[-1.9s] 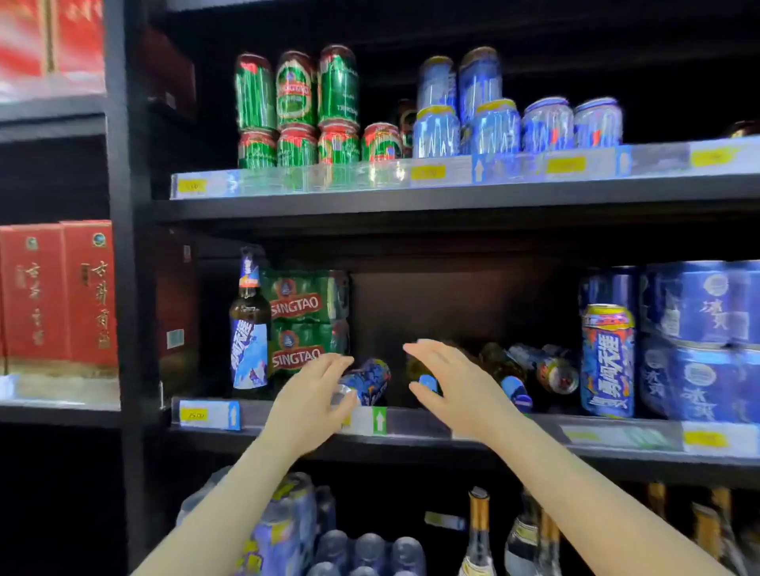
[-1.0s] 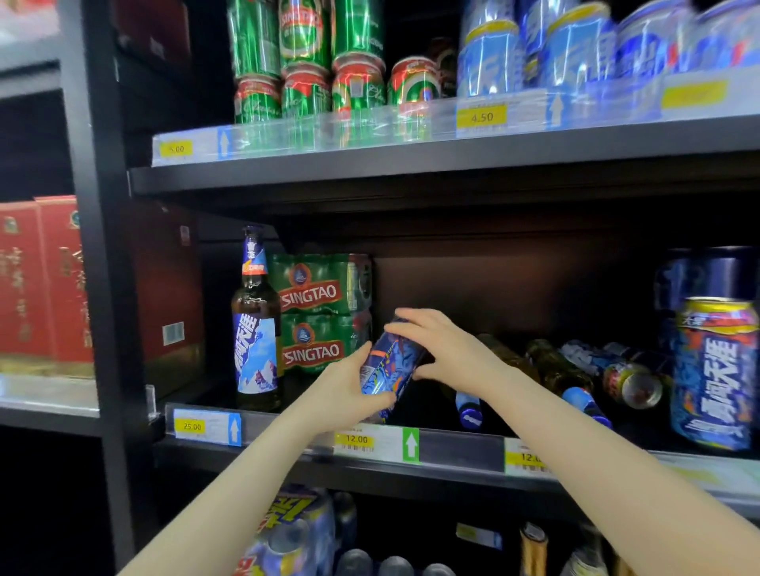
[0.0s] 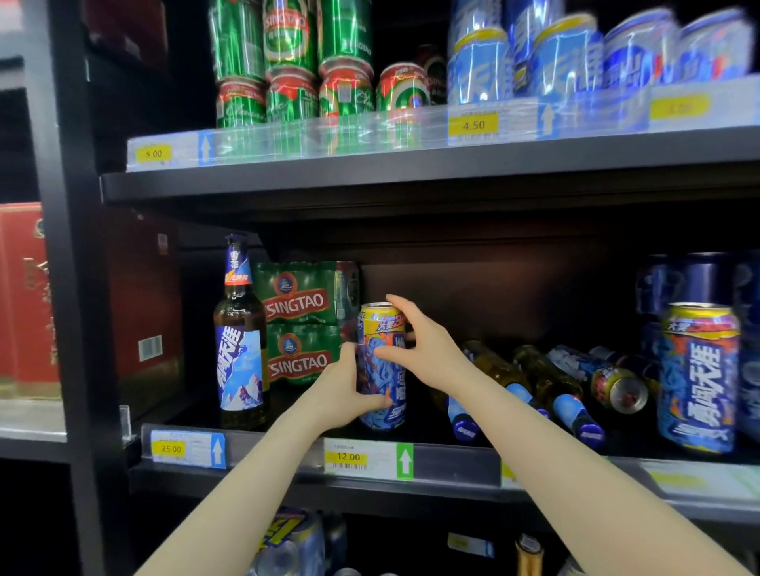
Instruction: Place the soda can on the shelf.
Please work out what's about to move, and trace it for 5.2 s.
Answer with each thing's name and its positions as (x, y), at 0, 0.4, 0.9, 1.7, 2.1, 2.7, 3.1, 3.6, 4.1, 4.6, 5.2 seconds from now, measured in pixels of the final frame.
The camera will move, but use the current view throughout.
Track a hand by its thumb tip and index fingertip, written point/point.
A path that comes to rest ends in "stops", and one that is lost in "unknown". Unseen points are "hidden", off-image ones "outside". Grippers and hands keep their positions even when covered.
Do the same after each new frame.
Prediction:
tall blue can with yellow top: (698, 376) (698, 376) (698, 376) (616, 373) (564, 368) (553, 365) (541, 364) stops
tall blue can with yellow top: (600, 379) (600, 379) (600, 379) (600, 379) (600, 379) (601, 390) (676, 388) (631, 376) (597, 371) stops
tall blue can with yellow top: (623, 360) (623, 360) (623, 360) (623, 360) (623, 360) (623, 360) (623, 360) (623, 360) (623, 360) (623, 360) (658, 395)
left hand: (390, 398)/(372, 352) (463, 368)/(435, 334) (684, 385)/(652, 338) (646, 386)/(591, 338) (589, 383)/(541, 336) (586, 379)/(513, 319) (691, 434)/(672, 350) (661, 351)/(613, 309) (618, 354)/(572, 299) (689, 480)/(656, 438) (694, 481)/(664, 445)
right hand: (377, 349)/(387, 296) (569, 412)/(553, 358) outside outside/(715, 382) (623, 397)/(603, 357) (635, 430)/(615, 390) (684, 393)/(690, 351) (641, 325)/(622, 299) (602, 324)/(591, 296) (651, 383)/(641, 349) (689, 427)/(662, 376)

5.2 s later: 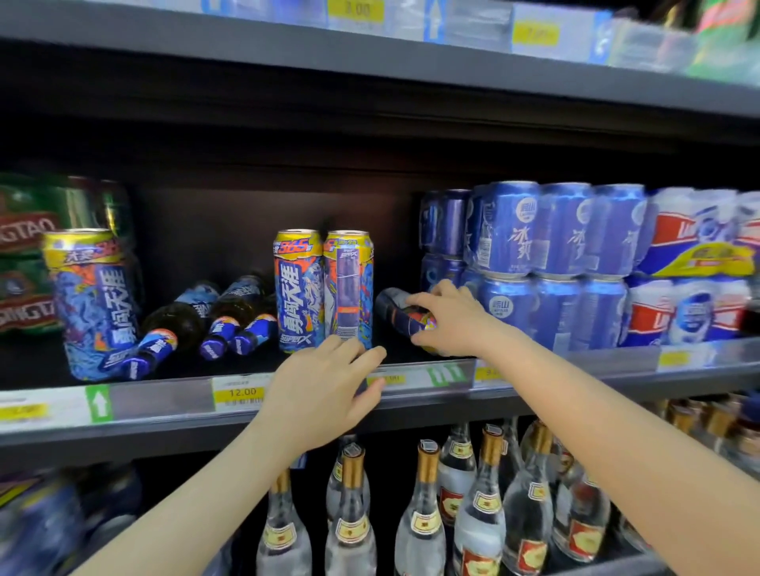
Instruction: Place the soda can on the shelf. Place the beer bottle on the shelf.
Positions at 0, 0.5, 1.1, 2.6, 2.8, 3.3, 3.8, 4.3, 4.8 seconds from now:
tall blue can with yellow top: (406, 314) (431, 306) (422, 295) (376, 288) stops
glass beer bottle with blue label: (171, 327) (171, 327) (171, 327) (171, 327) (168, 324) (142, 297) (156, 273) (160, 274) (99, 254)
left hand: (381, 379)/(378, 353) (417, 336)/(408, 283) (428, 289)/(404, 223) (45, 409)/(60, 365) (49, 415)/(66, 373) (129, 332)/(111, 260) (165, 283)/(121, 200) (82, 305)/outside (82, 301)/(48, 230)
right hand: (412, 337)/(406, 297) (418, 311)/(434, 261) (480, 331)/(470, 311) (148, 360)/(100, 337) (145, 370)/(111, 364) (97, 274)/(75, 244) (102, 167)/(95, 155) (131, 291)/(158, 212) (70, 268)/(103, 179)

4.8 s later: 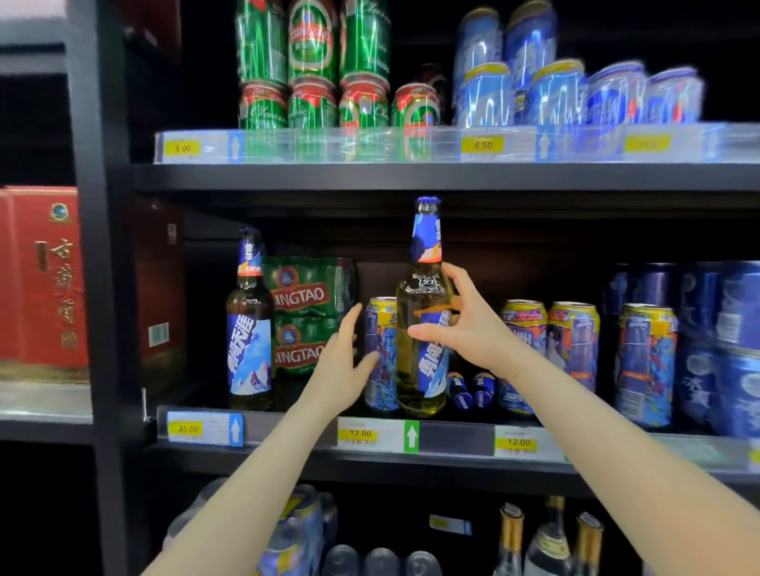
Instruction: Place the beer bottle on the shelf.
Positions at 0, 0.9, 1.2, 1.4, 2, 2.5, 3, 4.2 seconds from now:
glass beer bottle with blue label: (423, 321) (298, 331) stops
glass beer bottle with blue label: (458, 390) (458, 390) (458, 390) (458, 390) (444, 365) (484, 341) (454, 340) (345, 330)
left hand: (377, 353)/(361, 300) (266, 356)/(224, 295) (331, 363)/(309, 307) (408, 377)/(408, 320) (402, 364)/(402, 301) (489, 382)/(479, 312) (469, 334)/(443, 285) (362, 345)/(348, 291)
right hand: (410, 330)/(427, 268) (274, 328)/(317, 280) (350, 340)/(365, 296) (440, 365)/(437, 331) (452, 407)/(440, 375) (507, 303)/(498, 298) (481, 347)/(470, 309) (366, 359)/(380, 307)

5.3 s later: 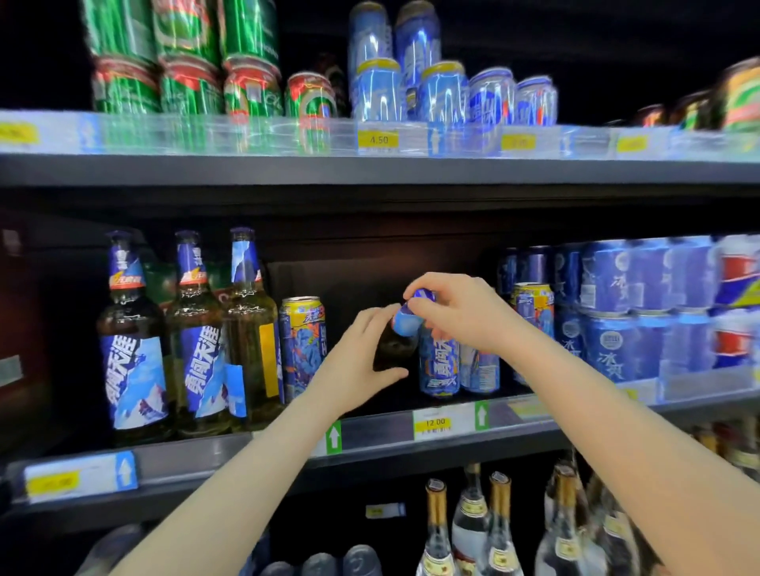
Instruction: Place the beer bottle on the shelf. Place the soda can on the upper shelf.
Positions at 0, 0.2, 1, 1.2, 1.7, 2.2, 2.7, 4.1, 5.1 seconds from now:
tall blue can with yellow top: (303, 348) (303, 348) (303, 348) (303, 348) (303, 348) (359, 349) (394, 366) (747, 75) (627, 86)
tall blue can with yellow top: (439, 354) (439, 354) (439, 354) (439, 354) (439, 354) (439, 354) (448, 348) outside (644, 95)
glass beer bottle with blue label: (401, 333) (389, 334) (359, 333) (351, 331) (322, 286) stops
left hand: (407, 367)/(401, 303) (404, 338)/(393, 282) (279, 323)/(257, 270) (278, 330)/(259, 280) (317, 331)/(301, 299) (339, 339)/(342, 309) (367, 330)/(350, 294) (686, 110)/outside (612, 110)/(567, 56)
right hand: (411, 299)/(404, 304) (410, 253)/(402, 252) (349, 357)/(375, 295) (340, 355)/(366, 294) (357, 342)/(381, 287) (431, 332)/(446, 300) (426, 314)/(433, 292) (748, 105)/outside (624, 101)/(623, 90)

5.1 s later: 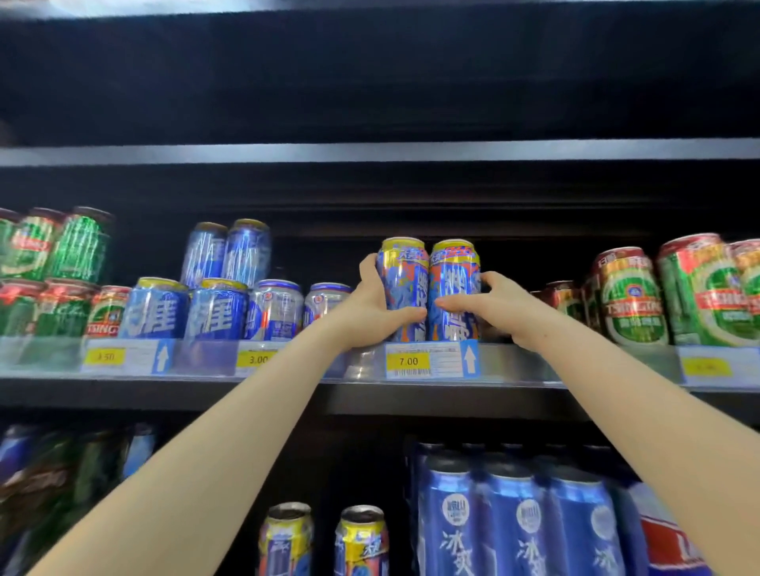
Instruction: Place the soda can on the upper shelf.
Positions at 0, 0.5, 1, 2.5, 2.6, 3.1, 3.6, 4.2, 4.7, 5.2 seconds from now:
tall blue can with yellow top: (286, 543) (286, 543) (286, 543) (286, 543) (286, 543) (286, 543) outside outside (587, 528) (565, 250)
tall blue can with yellow top: (362, 544) (362, 544) (362, 544) (362, 544) (362, 544) outside outside outside outside (677, 278)
left hand: (421, 310)/(380, 254) (415, 306)/(378, 265) (417, 301)/(387, 262) (353, 428)/(341, 369) (311, 483)/(304, 419) outside/(273, 492) outside/(271, 498) outside/(283, 453) (658, 565)/(535, 390) (607, 265)/(552, 155)
right hand: (435, 300)/(459, 282) (439, 300)/(462, 285) (438, 298)/(464, 286) (431, 406)/(450, 337) (395, 459)/(413, 384) outside/(374, 517) outside/(383, 515) outside/(478, 472) outside (659, 285)/(707, 188)

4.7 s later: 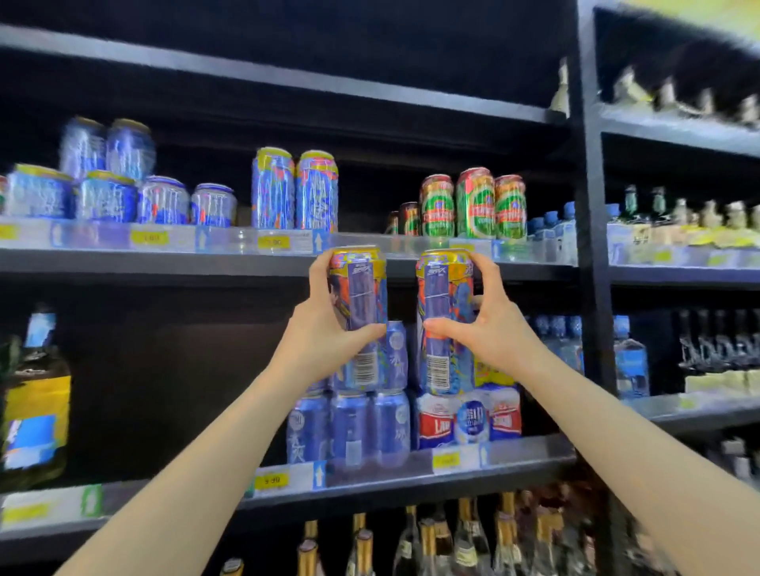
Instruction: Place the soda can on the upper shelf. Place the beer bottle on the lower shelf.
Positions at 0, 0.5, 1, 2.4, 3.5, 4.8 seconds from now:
tall blue can with yellow top: (359, 318) (375, 165) (383, 180) (361, 209) (353, 205) hidden
tall blue can with yellow top: (445, 321) (435, 190) (419, 185) (396, 210) (390, 208) hidden
left hand: (382, 325)/(334, 245) (392, 177)/(360, 96) (399, 188)/(368, 116) (372, 181)/(368, 151) (325, 319)/(309, 289) outside
right hand: (423, 321)/(466, 248) (420, 191)/(453, 133) (404, 183)/(437, 136) (379, 207)/(412, 165) (373, 313)/(385, 277) outside

